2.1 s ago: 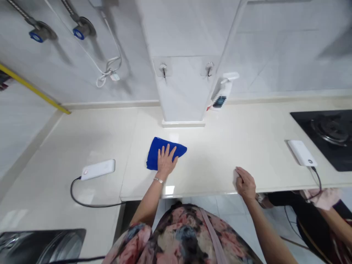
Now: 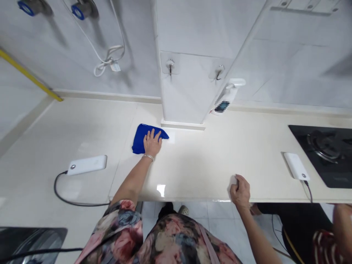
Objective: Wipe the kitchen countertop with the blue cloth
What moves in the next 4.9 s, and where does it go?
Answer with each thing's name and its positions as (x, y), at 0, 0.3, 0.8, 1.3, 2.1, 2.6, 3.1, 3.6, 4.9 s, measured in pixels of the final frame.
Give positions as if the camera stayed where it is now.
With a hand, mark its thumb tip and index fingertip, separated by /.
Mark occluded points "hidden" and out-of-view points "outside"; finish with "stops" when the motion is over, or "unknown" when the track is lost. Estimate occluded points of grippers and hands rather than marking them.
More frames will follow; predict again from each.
blue cloth: (147, 138) (174, 148) (200, 162) (192, 137) (150, 142) (184, 176) (215, 167) (220, 148) (176, 181)
left hand: (161, 138)/(160, 132) (187, 153)/(188, 146) (211, 173)/(214, 165) (203, 141)/(204, 135) (162, 140)/(159, 133) (195, 188)/(198, 178) (226, 182)/(231, 176) (229, 157)/(233, 151) (191, 188)/(189, 175)

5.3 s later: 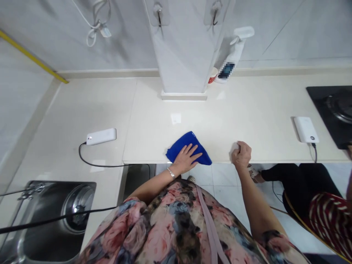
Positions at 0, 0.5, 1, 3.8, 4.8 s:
blue cloth: (189, 150) (160, 139) (151, 125) (148, 83) (148, 114)
left hand: (197, 162)/(201, 154) (166, 149)/(171, 144) (152, 123)/(149, 115) (157, 84)/(155, 78) (159, 120)/(157, 112)
right hand: (238, 150)/(236, 143) (238, 150)/(236, 143) (237, 150)/(236, 143) (231, 149)/(238, 141) (229, 147)/(236, 140)

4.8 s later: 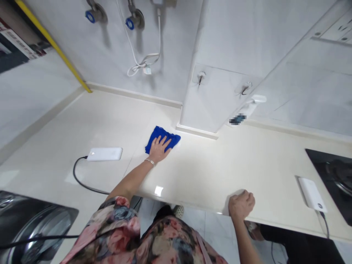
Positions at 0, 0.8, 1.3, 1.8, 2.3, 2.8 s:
blue cloth: (161, 140) (175, 155) (158, 124) (167, 111) (166, 113) (161, 127)
left hand: (170, 148)/(170, 140) (179, 166)/(183, 157) (165, 127)/(164, 121) (175, 113)/(176, 109) (174, 116)/(174, 112) (170, 132)/(169, 126)

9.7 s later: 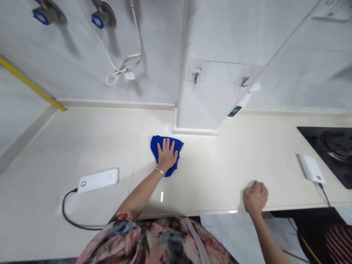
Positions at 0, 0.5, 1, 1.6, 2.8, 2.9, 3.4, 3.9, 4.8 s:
blue cloth: (167, 153) (208, 177) (172, 150) (177, 148) (216, 172) (207, 165) (193, 145) (197, 134) (212, 144)
left hand: (176, 151)/(174, 142) (219, 186)/(221, 174) (181, 148)/(181, 141) (188, 145)/(182, 137) (223, 176)/(226, 168) (212, 163)/(215, 158) (188, 139)/(184, 134) (200, 131)/(196, 128) (213, 142)/(212, 138)

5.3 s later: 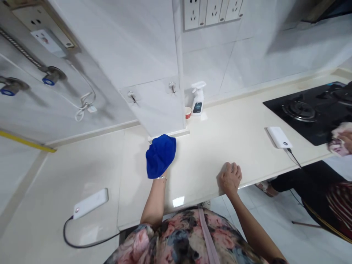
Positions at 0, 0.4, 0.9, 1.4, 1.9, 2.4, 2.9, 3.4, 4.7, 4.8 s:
blue cloth: (168, 149) (150, 155) (175, 163) (173, 151) (181, 150) (199, 148) (194, 148) (160, 155) (204, 169) (207, 167)

